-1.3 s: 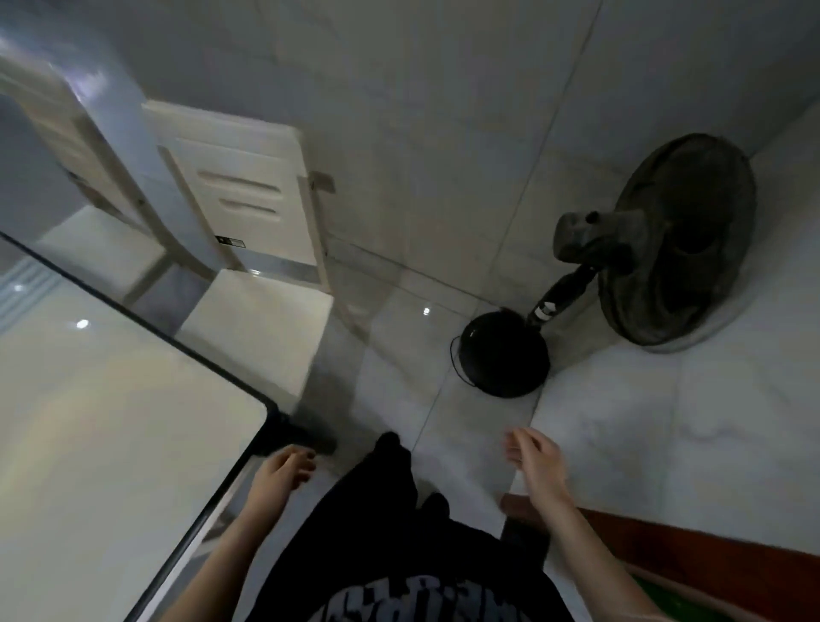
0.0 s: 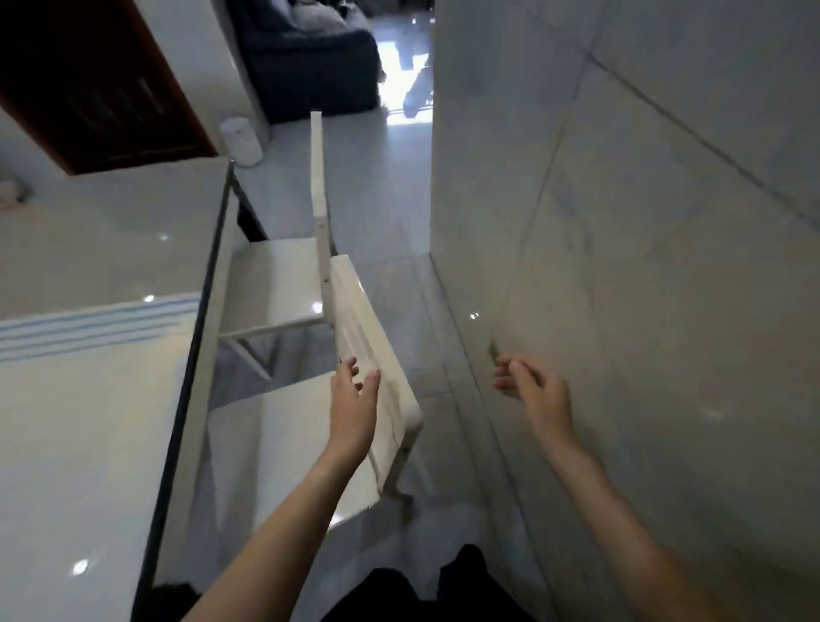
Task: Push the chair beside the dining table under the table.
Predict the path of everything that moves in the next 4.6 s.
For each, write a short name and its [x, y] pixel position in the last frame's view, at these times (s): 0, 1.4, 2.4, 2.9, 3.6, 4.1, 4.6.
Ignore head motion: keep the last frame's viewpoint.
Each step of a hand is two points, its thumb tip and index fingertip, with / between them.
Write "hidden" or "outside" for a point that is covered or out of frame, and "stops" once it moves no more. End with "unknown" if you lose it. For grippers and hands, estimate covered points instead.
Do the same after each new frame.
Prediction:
white wooden chair: [369, 413] [356, 402] [281, 426] [245, 431] [235, 424] [224, 454] [224, 454]
left hand: [377, 368]/[361, 358] [399, 388]/[387, 380] [252, 416]/[267, 444] [170, 431]/[180, 463] [148, 438]/[166, 464] [215, 349]/[219, 348] [323, 384]/[336, 380]
right hand: [513, 368]/[499, 366] [338, 305]/[354, 301] [253, 339]/[278, 337] [189, 354]/[216, 348] [173, 356]/[198, 351] [333, 308]/[334, 316] [476, 314]/[471, 319]

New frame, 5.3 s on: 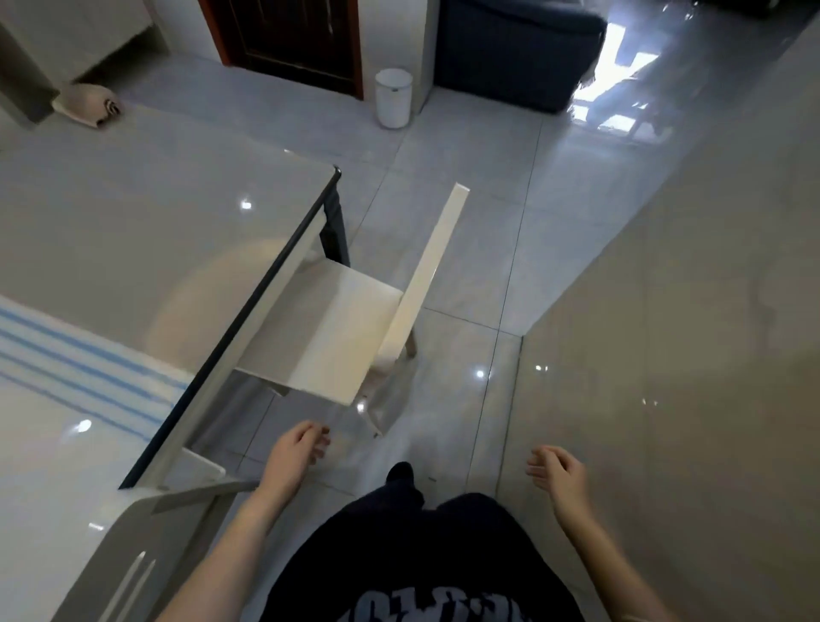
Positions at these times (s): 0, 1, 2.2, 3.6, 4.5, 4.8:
white wooden chair: [378, 333] [377, 318] [328, 307] [298, 289] [301, 297] [301, 297]
left hand: [317, 431]/[331, 439] [398, 287]/[404, 314] [288, 282]/[302, 299] [234, 262]/[252, 282] [255, 240]/[258, 246] [374, 213]/[370, 212]
right hand: [542, 454]/[529, 457] [437, 207]/[447, 219] [352, 190]/[373, 198] [307, 172]/[327, 177] [351, 179]/[343, 180] [470, 216]/[466, 232]

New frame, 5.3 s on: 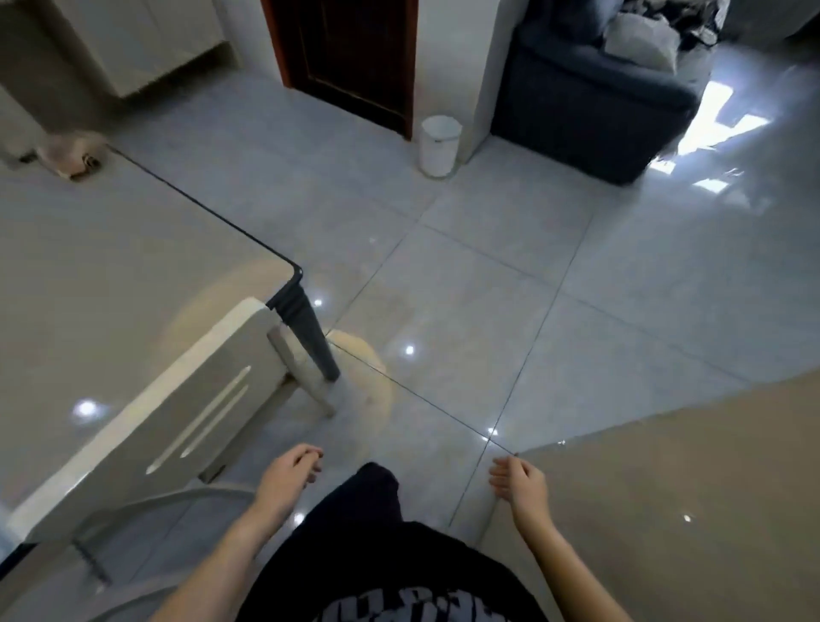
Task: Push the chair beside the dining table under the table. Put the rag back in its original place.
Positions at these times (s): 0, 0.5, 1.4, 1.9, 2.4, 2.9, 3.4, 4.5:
tan rag: [73, 154] [73, 154] [73, 154] [73, 154] [73, 154] [73, 154] [77, 153] [92, 96]
left hand: [313, 456]/[324, 463] [330, 328]/[340, 332] [348, 184]/[359, 181] [282, 147]/[290, 145] [215, 101]/[223, 103] [181, 108]/[186, 105] [129, 147]/[124, 157] [81, 135]/[80, 138]
right hand: [504, 464]/[492, 469] [494, 320]/[483, 324] [443, 127]/[438, 131] [355, 89]/[351, 95] [290, 65]/[288, 71] [174, 53]/[178, 57] [65, 101]/[59, 111] [67, 62]/[64, 64]

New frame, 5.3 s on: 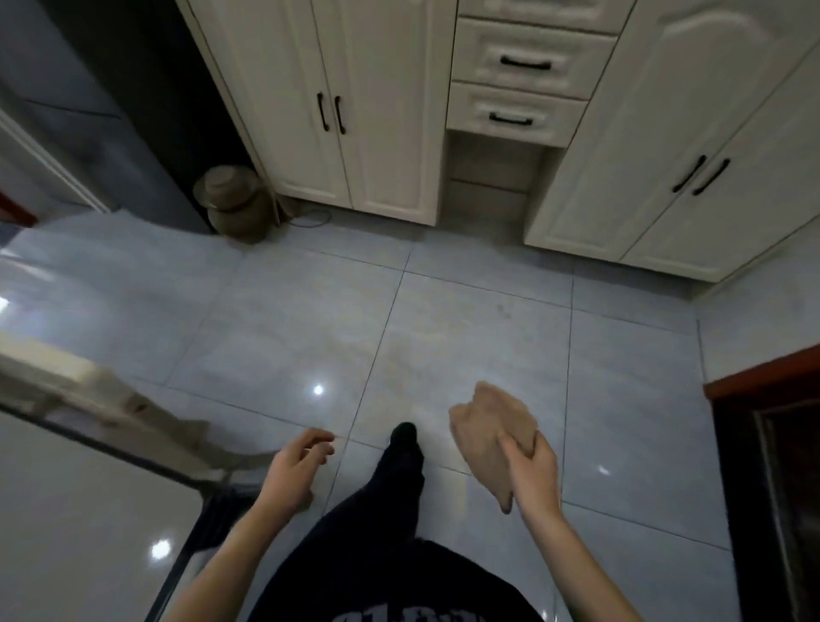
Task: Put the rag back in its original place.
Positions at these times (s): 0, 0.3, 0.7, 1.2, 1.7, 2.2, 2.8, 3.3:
tan rag: [491, 439] [501, 339] [544, 251] [538, 142] outside outside outside outside
left hand: [328, 448]/[336, 446] [355, 324]/[365, 327] [413, 206]/[421, 210] [446, 120]/[453, 126] outside outside outside outside
right hand: [501, 433]/[504, 427] [506, 323]/[513, 322] [551, 227]/[562, 231] [548, 114]/[553, 117] outside outside outside outside

